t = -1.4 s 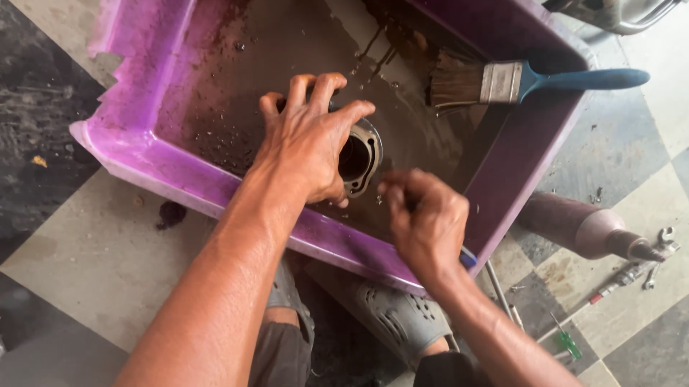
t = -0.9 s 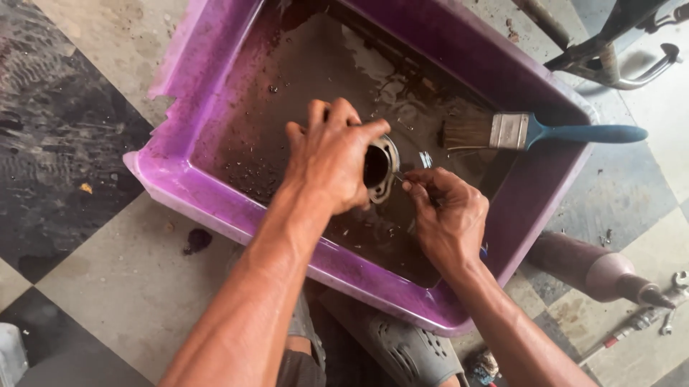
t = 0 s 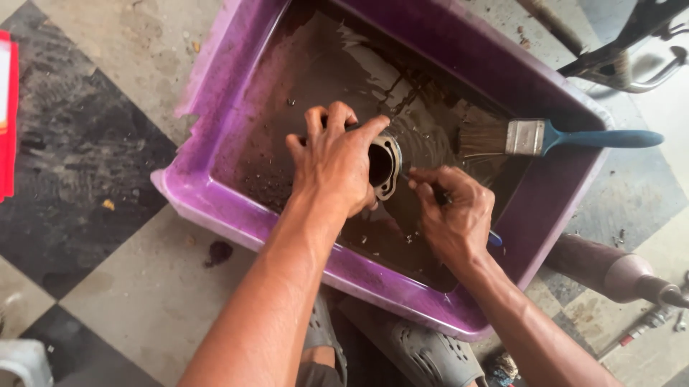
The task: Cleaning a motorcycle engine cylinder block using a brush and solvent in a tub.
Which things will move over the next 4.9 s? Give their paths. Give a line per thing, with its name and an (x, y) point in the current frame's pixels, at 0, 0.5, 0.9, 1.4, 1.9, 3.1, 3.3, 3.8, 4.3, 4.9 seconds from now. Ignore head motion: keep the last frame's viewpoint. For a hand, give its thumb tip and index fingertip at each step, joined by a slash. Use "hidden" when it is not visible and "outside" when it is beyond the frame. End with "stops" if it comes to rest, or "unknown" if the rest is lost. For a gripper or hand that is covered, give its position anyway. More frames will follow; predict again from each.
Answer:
thin scraping tool with blue end: (449, 203) (446, 199) (454, 196) (460, 191) (458, 209) (448, 208) (444, 216) (441, 216) (441, 227) (440, 230)
right hand: (420, 181)/(416, 172) (414, 178)/(409, 169) (425, 173)/(418, 163) (427, 163)/(421, 155) (429, 177)/(426, 169) (419, 180)/(414, 172) (414, 191)/(409, 184) (411, 188)/(407, 180) (410, 196)/(410, 191) (408, 199)/(408, 192)

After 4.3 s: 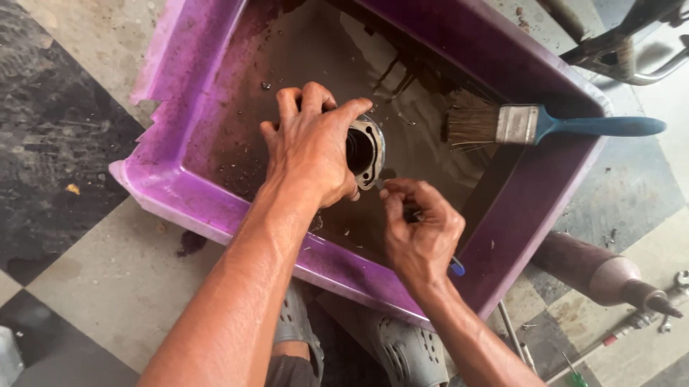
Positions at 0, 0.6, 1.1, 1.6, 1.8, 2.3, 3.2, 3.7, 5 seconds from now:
metal engine cylinder block: (356, 152) (357, 150) (355, 154) (355, 153) (357, 155) (355, 154) (362, 157) (377, 166) (381, 169)
thin scraping tool with blue end: (420, 224) (418, 228) (425, 207) (419, 225) (419, 224) (426, 211) (450, 224) (468, 185) (467, 196)
left hand: (357, 203)/(366, 107) (357, 200)/(366, 105) (329, 199)/(361, 93) (329, 191)/(359, 88) (329, 187)/(361, 93) (327, 189)/(359, 91) (378, 197)/(327, 118) (352, 190)/(384, 108) (357, 192)/(391, 112)
right hand: (388, 192)/(388, 186) (386, 195)/(387, 187) (389, 178)/(389, 171) (397, 196)/(384, 197) (387, 200)/(376, 204) (392, 190)/(379, 190) (428, 193)/(422, 192) (424, 166)/(411, 164) (419, 188)/(408, 182)

